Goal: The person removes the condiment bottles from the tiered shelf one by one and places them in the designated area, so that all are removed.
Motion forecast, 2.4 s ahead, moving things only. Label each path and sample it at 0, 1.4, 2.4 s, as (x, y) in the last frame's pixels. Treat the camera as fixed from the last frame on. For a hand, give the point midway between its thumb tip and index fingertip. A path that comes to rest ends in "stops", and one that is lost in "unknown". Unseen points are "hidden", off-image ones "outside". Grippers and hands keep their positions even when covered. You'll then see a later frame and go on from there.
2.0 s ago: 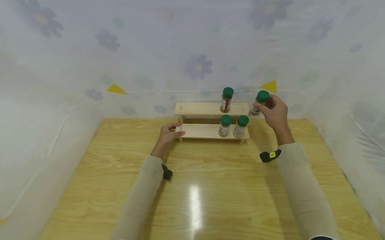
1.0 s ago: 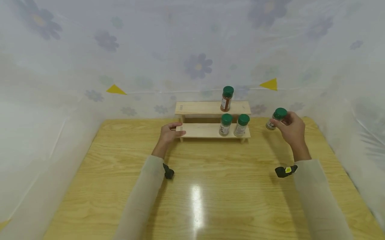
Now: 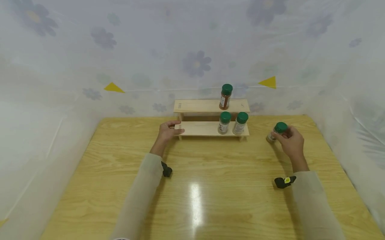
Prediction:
right hand: (278, 131) (281, 120) (254, 90)

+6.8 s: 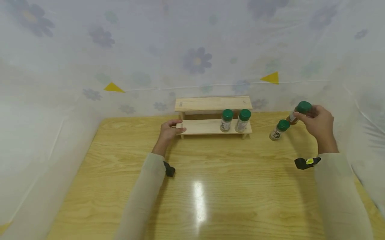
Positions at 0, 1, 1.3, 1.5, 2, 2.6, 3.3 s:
green-capped bottle of red spice: (299, 113) (294, 129) stops
right hand: (302, 110) (297, 128) (297, 127) (297, 127) (299, 124) (300, 108) (264, 109)

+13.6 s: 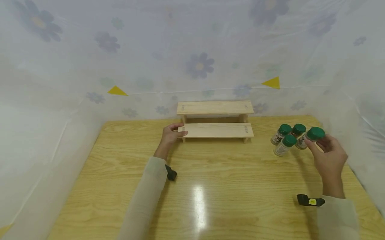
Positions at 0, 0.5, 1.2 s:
green-capped spice bottle with white label: (310, 138) (303, 143) (301, 145)
right hand: (314, 137) (307, 142) (306, 143)

